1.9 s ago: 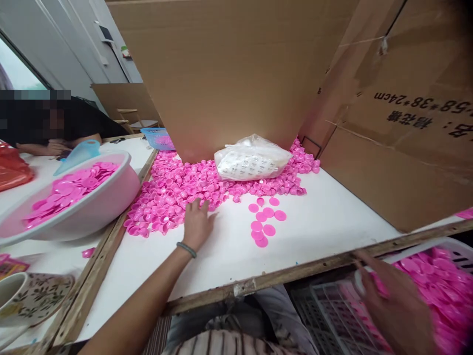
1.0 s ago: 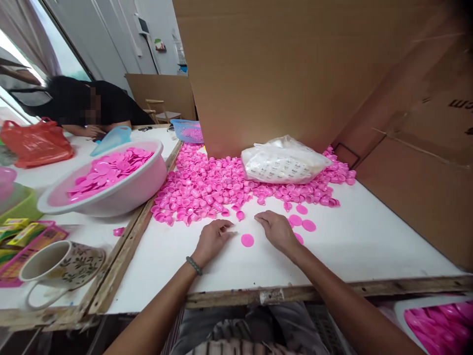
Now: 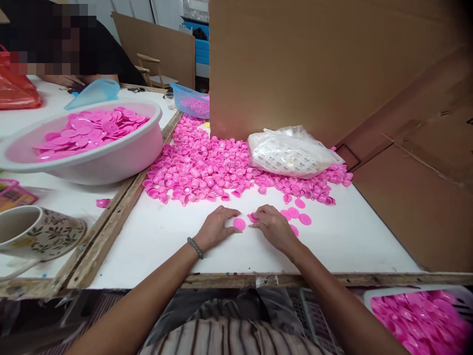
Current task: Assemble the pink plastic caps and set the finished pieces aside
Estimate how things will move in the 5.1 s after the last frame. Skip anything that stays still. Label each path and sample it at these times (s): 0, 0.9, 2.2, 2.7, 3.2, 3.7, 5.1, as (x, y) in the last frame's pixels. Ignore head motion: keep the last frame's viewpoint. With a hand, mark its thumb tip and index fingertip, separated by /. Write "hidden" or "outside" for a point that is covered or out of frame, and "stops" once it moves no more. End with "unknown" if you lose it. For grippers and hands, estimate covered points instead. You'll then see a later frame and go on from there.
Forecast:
pink plastic disc cap: (239, 224) (235, 224) (226, 233) (225, 231) (205, 233) hidden (187, 227)
pink plastic disc cap: (280, 224) (280, 224) (280, 224) (280, 224) (280, 224) (280, 224) (233, 223)
left hand: (242, 231)/(241, 216) (237, 228)/(237, 212) (229, 229)/(219, 225) (224, 236)/(219, 227) (209, 234)/(204, 223) (214, 228)/(212, 215) (235, 228)/(237, 214)
right hand: (253, 221)/(254, 223) (242, 230)/(233, 232) (223, 237)/(220, 225) (218, 240)/(223, 239) (269, 227)/(267, 227) (244, 203)/(237, 204) (243, 229)/(239, 233)

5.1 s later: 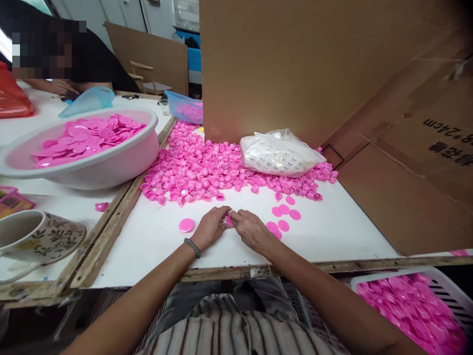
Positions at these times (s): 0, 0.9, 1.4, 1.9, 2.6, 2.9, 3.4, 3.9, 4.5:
pink plastic disc cap: (229, 220) (226, 223) (226, 235) (228, 232) (193, 230) (177, 229) stops
pink plastic disc cap: (271, 227) (271, 227) (271, 227) (271, 227) (271, 227) (227, 223) (224, 221) (225, 224) (225, 232)
left hand: (231, 224)/(232, 211) (230, 226)/(220, 222) (231, 231)/(221, 225) (232, 230)/(224, 223) (195, 226)/(198, 218) (227, 228)/(227, 213) (224, 225)/(225, 209) (228, 227)/(225, 220) (231, 228)/(218, 224)
right hand: (239, 224)/(235, 229) (229, 226)/(232, 230) (229, 237)/(227, 239) (245, 232)/(244, 220) (227, 200)/(224, 204) (237, 212)/(234, 215) (231, 226)/(231, 231) (231, 219)/(226, 222) (226, 231)/(232, 236)

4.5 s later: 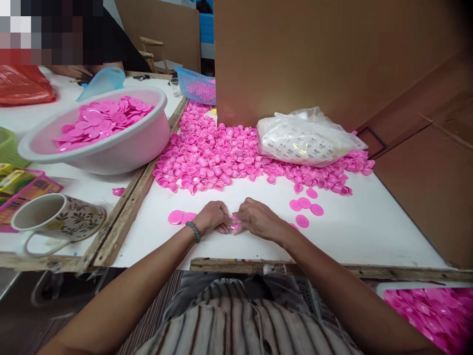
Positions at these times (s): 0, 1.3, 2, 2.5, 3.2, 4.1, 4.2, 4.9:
pink plastic disc cap: (236, 225) (237, 229) (189, 213) stops
pink plastic disc cap: (293, 227) (286, 228) (249, 205) (242, 204) (241, 216) (233, 216) (238, 215) (239, 219)
left hand: (243, 221)/(229, 215) (237, 231)/(240, 221) (245, 210)/(244, 196) (246, 209)/(244, 194) (243, 218)/(237, 208) (238, 221)/(239, 202) (239, 223)/(240, 208) (243, 221)/(232, 214)
right hand: (238, 223)/(244, 229) (284, 231)/(282, 222) (256, 200)/(255, 204) (252, 205)/(247, 213) (245, 214)/(242, 216) (244, 217)/(239, 222) (243, 214)/(240, 214) (240, 223)/(239, 224)

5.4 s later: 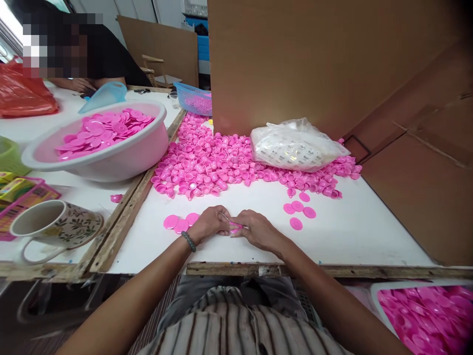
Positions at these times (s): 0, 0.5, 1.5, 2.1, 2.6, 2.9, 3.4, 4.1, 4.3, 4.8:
pink plastic disc cap: (235, 228) (234, 228) hidden (188, 221) stops
pink plastic disc cap: (289, 208) (289, 208) (289, 208) (248, 211) (247, 209) (238, 214) (236, 217) (239, 217) (233, 216) (204, 215)
pink plastic disc cap: hidden hidden (257, 221) (257, 221) (257, 221) hidden hidden hidden (258, 220) (241, 219)
left hand: (237, 228)/(229, 219) (237, 227)/(230, 220) (219, 219)/(220, 215) (248, 214)/(247, 203) (248, 213)/(244, 205) (242, 213)/(232, 209) (239, 213)/(230, 210) (240, 217)/(232, 212) (236, 216)/(229, 211) (208, 215)/(209, 213)
right hand: (234, 233)/(230, 229) (233, 236)/(230, 229) (225, 191)/(228, 192) (254, 209)/(252, 216) (249, 205)/(248, 211) (239, 215)/(234, 208) (237, 218)/(233, 217) (241, 221)/(239, 215) (259, 217)/(256, 212) (253, 185)/(250, 188)

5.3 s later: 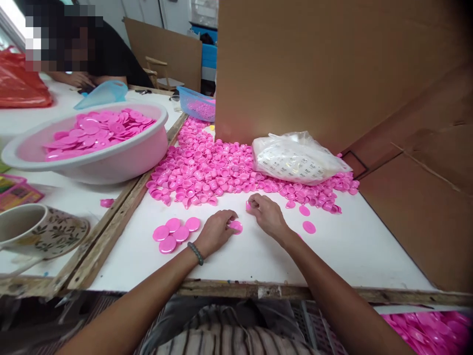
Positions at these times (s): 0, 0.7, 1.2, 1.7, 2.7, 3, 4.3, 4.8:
pink plastic disc cap: (235, 227) (231, 227) (234, 237) (235, 236) (239, 235) hidden (198, 231) (198, 231)
pink plastic disc cap: (271, 217) (271, 217) (271, 217) (271, 217) (271, 217) (262, 219) (240, 224) (240, 226)
left hand: (235, 229)/(237, 220) (231, 233)/(235, 218) (238, 233)/(231, 230) (238, 232)/(229, 226) (242, 233)/(231, 228) (242, 242)/(245, 237) (242, 229)/(241, 219) (243, 232)/(243, 218)
right hand: (251, 208)/(248, 206) (243, 231)/(231, 225) (242, 227)/(238, 223) (235, 238)/(235, 234) (244, 237)/(240, 227) (262, 222)/(260, 223) (250, 225)/(240, 225) (249, 228)/(239, 227)

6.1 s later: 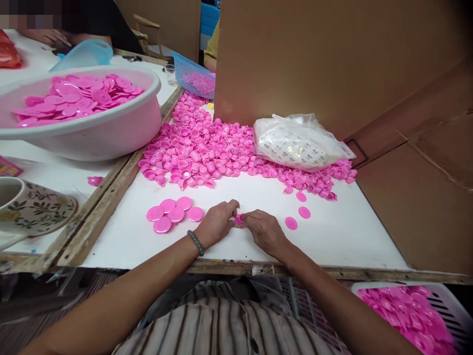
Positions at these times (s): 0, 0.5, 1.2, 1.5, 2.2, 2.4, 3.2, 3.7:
pink plastic disc cap: (239, 219) (237, 217) (241, 221) (241, 220) (242, 220) (240, 219) (213, 213) (200, 210)
pink plastic disc cap: (291, 223) (291, 223) (291, 223) (291, 223) (291, 223) (291, 223) (291, 223) (274, 221)
small pink plastic insert: hidden hidden hidden hidden hidden hidden (309, 196) (277, 213)
left hand: (238, 222)/(240, 212) (237, 223)/(242, 211) (245, 218)/(236, 211) (245, 217)/(235, 210) (244, 221)/(236, 213) (245, 221)/(236, 212) (216, 216)/(218, 210) (264, 227)/(269, 212)
right hand: (249, 222)/(244, 227) (246, 225)/(242, 229) (241, 227)/(238, 217) (241, 223)/(239, 214) (239, 225)/(240, 225) (240, 223)/(238, 222) (288, 198)/(278, 191) (279, 214)/(277, 221)

